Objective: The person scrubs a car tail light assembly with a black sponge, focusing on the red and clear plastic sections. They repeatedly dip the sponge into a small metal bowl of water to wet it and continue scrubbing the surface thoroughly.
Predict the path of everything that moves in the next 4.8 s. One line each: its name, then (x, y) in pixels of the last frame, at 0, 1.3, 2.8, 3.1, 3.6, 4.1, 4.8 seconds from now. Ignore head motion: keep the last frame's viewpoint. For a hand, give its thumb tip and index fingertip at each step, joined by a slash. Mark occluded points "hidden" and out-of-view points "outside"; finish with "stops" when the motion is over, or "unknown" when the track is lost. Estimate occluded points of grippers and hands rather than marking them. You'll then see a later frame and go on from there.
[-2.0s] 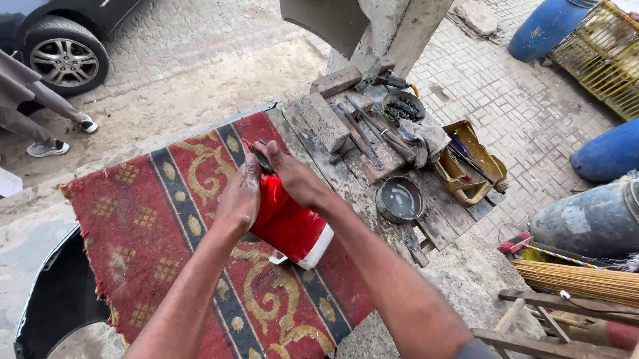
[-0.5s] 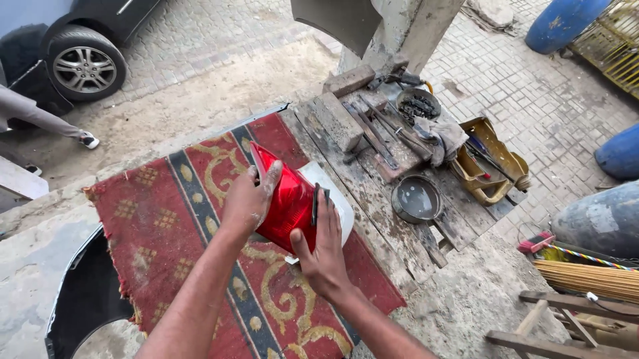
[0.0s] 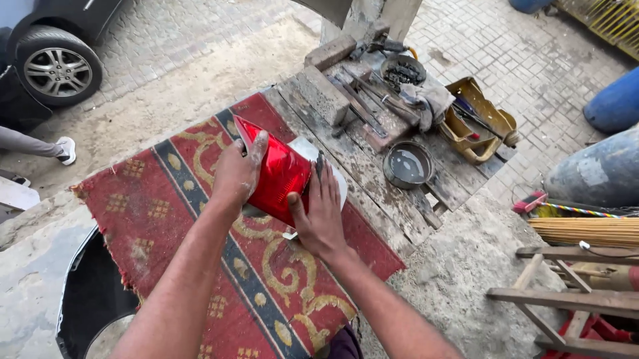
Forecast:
red and clear car tail light: (288, 179) (275, 182) (287, 186) (290, 179) (300, 178) stops
black sponge: (319, 168) (273, 170) (314, 173) (316, 200) (313, 146) (274, 125) (288, 135)
left hand: (274, 137)/(263, 154) (260, 134)/(262, 157) (267, 136)/(261, 150) (261, 139)/(264, 150) (281, 132)/(272, 149) (281, 132)/(273, 149) (288, 131)/(275, 147)
right hand: (287, 197)/(312, 163) (253, 211)/(264, 154) (306, 189)/(305, 160) (306, 239)/(313, 191) (315, 132)/(305, 145) (289, 104)/(249, 126) (295, 122)/(267, 137)

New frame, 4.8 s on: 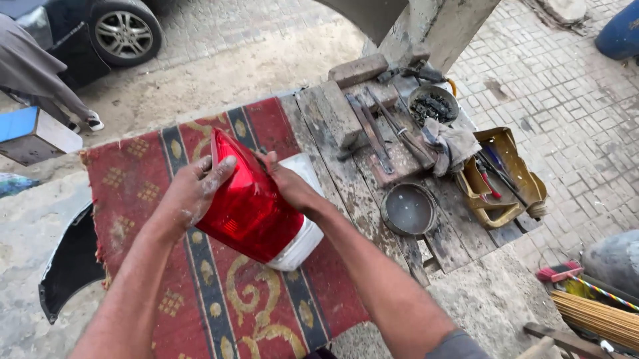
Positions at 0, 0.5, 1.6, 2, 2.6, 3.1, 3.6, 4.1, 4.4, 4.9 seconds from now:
red and clear car tail light: (259, 207) (257, 207) (258, 207) (263, 224) (257, 214) (248, 212) (250, 210) (250, 209) (253, 211) (258, 207)
black sponge: (263, 158) (278, 181) (241, 146) (229, 172) (208, 174) (228, 187) (266, 173) (270, 175) (280, 186) (310, 200)
left hand: (251, 158)/(245, 167) (246, 159)/(240, 170) (219, 154)/(241, 186) (206, 146)/(247, 169) (166, 134)/(238, 166) (219, 151)/(236, 167) (242, 160)/(237, 176) (243, 158)/(239, 169) (238, 162)/(234, 169) (223, 176)/(189, 167)
right hand: (265, 148)/(245, 153) (272, 193)/(264, 176) (239, 155)/(234, 139) (220, 196)/(223, 159) (195, 225)/(209, 171) (214, 223)/(221, 179) (254, 178)/(245, 164) (255, 183)/(261, 170) (270, 195)/(274, 178) (287, 220)/(306, 193)

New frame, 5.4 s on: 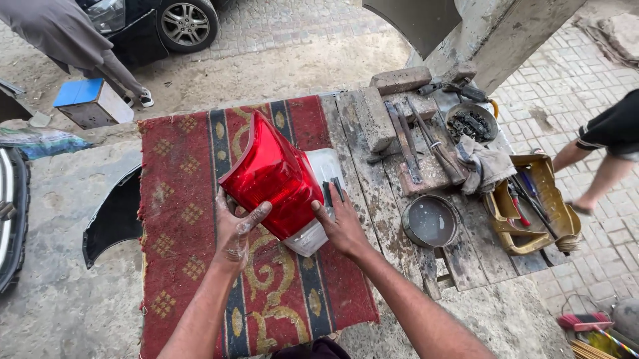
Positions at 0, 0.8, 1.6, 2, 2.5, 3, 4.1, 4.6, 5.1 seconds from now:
red and clear car tail light: (283, 186) (276, 205) (318, 194) (350, 193) (353, 199) (357, 194) (355, 188) (357, 188) (362, 186)
black sponge: (332, 190) (336, 206) (365, 105) (395, 95) (367, 118) (387, 87) (379, 107) (357, 148) (430, 67)
left hand: (270, 204)/(221, 186) (238, 155)/(249, 153) (339, 154)/(298, 118) (393, 196)/(351, 109) (367, 184)/(350, 131) (382, 194)/(356, 128) (379, 193)/(355, 128) (373, 190)/(355, 136) (385, 201)/(358, 128)
right hand: (311, 203)/(331, 185) (308, 236)/(335, 202) (336, 127)/(357, 97) (381, 118)/(383, 91) (360, 151)/(346, 122) (382, 111)/(372, 94) (371, 126)/(368, 105) (355, 169)/(343, 149) (432, 81)/(431, 42)

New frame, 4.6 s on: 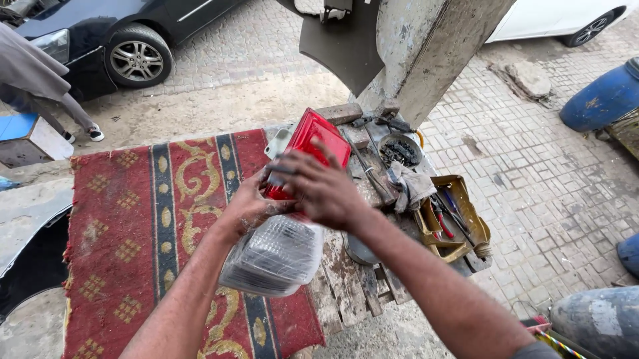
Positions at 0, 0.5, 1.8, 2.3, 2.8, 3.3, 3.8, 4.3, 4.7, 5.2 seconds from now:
red and clear car tail light: (287, 211) (286, 208) (290, 209) (288, 212) (286, 211) (288, 214) (286, 215) (280, 214) (275, 216) (269, 209)
black sponge: (280, 175) (338, 105) (288, 172) (303, 142) (301, 147) (289, 167) (307, 127) (303, 115) (293, 119) (276, 179)
left hand: (300, 211)/(284, 164) (305, 220)/(282, 157) (311, 214)/(299, 168) (307, 218)/(289, 159) (306, 219)/(289, 163) (306, 220)/(293, 168) (306, 217)/(289, 160) (302, 214)/(284, 154) (293, 219)/(273, 158) (288, 213)/(260, 161)
right hand: (279, 193)/(268, 175) (342, 116)/(335, 85) (280, 204)/(276, 193) (306, 145)/(300, 139) (301, 159)/(292, 149) (289, 180)/(284, 171) (304, 139)/(307, 118) (303, 126)/(306, 112) (301, 131)/(296, 115) (273, 211)/(280, 174)

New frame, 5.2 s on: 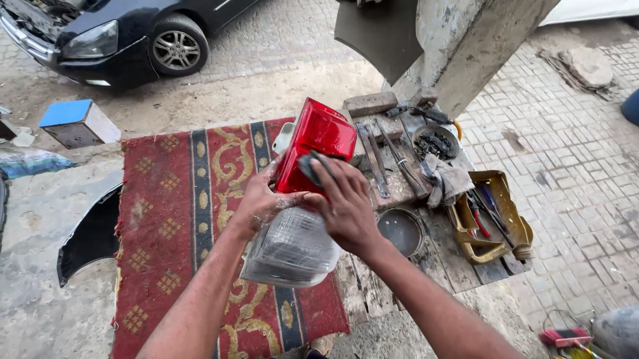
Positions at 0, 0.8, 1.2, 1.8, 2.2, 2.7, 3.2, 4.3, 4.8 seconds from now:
red and clear car tail light: (302, 197) (300, 201) (307, 203) (312, 207) (301, 205) (283, 206) (285, 206) (291, 199) (297, 194)
black sponge: (310, 168) (326, 146) (301, 143) (315, 159) (353, 148) (287, 172) (275, 183) (287, 185) (332, 170)
left hand: (320, 201)/(294, 149) (323, 207)/(292, 153) (321, 212)/(294, 160) (332, 220)/(311, 156) (312, 211)/(284, 157) (288, 203)/(262, 169) (285, 221)/(241, 174) (295, 219)/(255, 171) (309, 216)/(268, 159)
right hand: (306, 199)/(314, 162) (319, 181)/(325, 142) (301, 175)/(297, 144) (316, 176)/(310, 164) (349, 153)/(354, 131) (272, 207)/(286, 166) (284, 215)/(275, 183) (286, 211)/(286, 189) (342, 177)/(333, 169)

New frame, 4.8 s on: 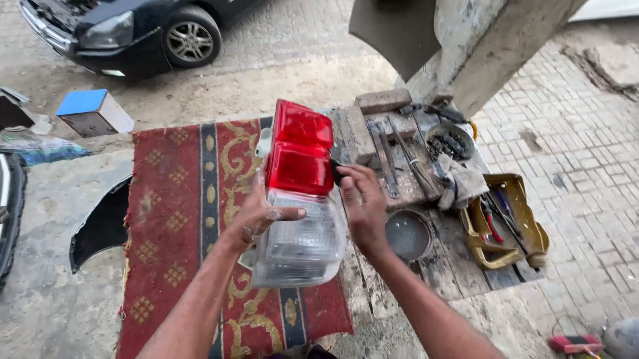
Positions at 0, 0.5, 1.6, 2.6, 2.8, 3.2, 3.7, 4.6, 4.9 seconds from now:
red and clear car tail light: (300, 194) (306, 199) (283, 214) (278, 207) (284, 211) (285, 204) (294, 195) (298, 205) (290, 204)
black sponge: (336, 171) (292, 144) (320, 171) (313, 211) (321, 205) (319, 210) (274, 190) (272, 159) (330, 175)
left hand: (311, 218)/(270, 157) (310, 207)/(287, 163) (288, 231)/(251, 177) (290, 214)/(258, 171) (296, 217)/(262, 172) (254, 170)/(258, 165) (242, 155)/(283, 167) (304, 200)/(285, 170) (305, 208)/(280, 185)
right hand: (346, 178)/(338, 170) (285, 178)/(279, 152) (322, 165)/(311, 162) (304, 231)/(310, 210) (316, 204)/(316, 200) (301, 245)/(317, 209) (247, 236)/(258, 199) (264, 187)/(275, 156) (326, 192)/(328, 175)

